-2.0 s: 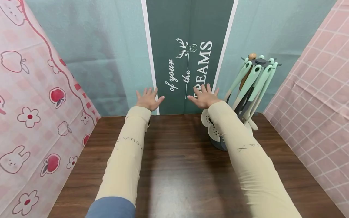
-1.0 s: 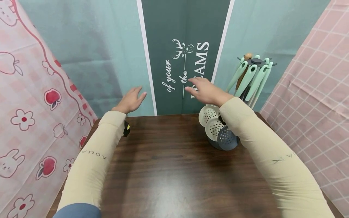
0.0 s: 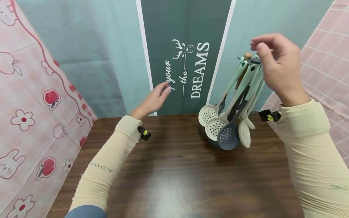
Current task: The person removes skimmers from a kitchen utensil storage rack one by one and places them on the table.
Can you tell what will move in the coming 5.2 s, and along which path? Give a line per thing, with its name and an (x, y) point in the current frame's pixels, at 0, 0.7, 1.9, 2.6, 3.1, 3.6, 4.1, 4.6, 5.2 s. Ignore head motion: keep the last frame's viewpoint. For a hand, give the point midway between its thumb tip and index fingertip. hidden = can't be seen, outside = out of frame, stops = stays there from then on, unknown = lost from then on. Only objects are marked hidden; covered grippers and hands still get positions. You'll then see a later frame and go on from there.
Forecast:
cream oval skimmer with mint handle: (222, 98) (222, 98) (222, 98) (218, 95) (219, 95) (219, 94) (218, 95) (217, 95) (215, 94)
left hand: (173, 84) (210, 91) (223, 98) (227, 103) (228, 108) (227, 107) (226, 103) (225, 103) (222, 102)
right hand: (261, 40) (287, 49) (279, 54) stops

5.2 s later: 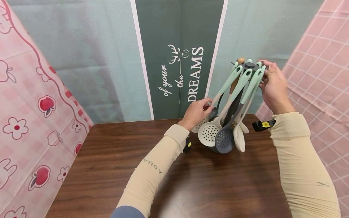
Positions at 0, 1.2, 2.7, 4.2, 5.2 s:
cream oval skimmer with mint handle: (214, 103) (212, 102) (208, 99) (182, 100) (133, 121)
left hand: (218, 105) (216, 104) (210, 105) (185, 103) (137, 119)

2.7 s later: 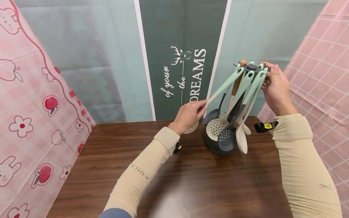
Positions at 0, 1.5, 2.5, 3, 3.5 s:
cream oval skimmer with mint handle: (210, 101) (184, 101) (135, 121) (118, 134) (108, 143)
left hand: (211, 106) (187, 103) (139, 120) (122, 132) (111, 141)

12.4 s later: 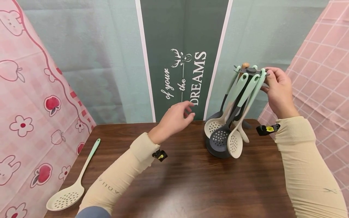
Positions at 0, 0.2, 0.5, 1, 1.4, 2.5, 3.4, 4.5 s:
left hand: (198, 110) (208, 107) (223, 100) (237, 96) (239, 100) (234, 106) (230, 106) (227, 106)

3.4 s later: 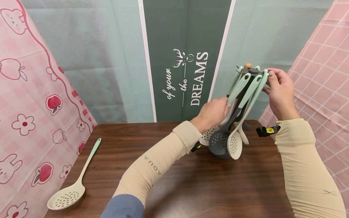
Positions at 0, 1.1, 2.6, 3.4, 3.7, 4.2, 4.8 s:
cream round skimmer with mint handle: (225, 111) (222, 111) (225, 114) (224, 115) (226, 113) (225, 113) (215, 114)
left hand: (232, 106) (229, 106) (232, 108) (232, 110) (233, 109) (232, 108) (222, 109)

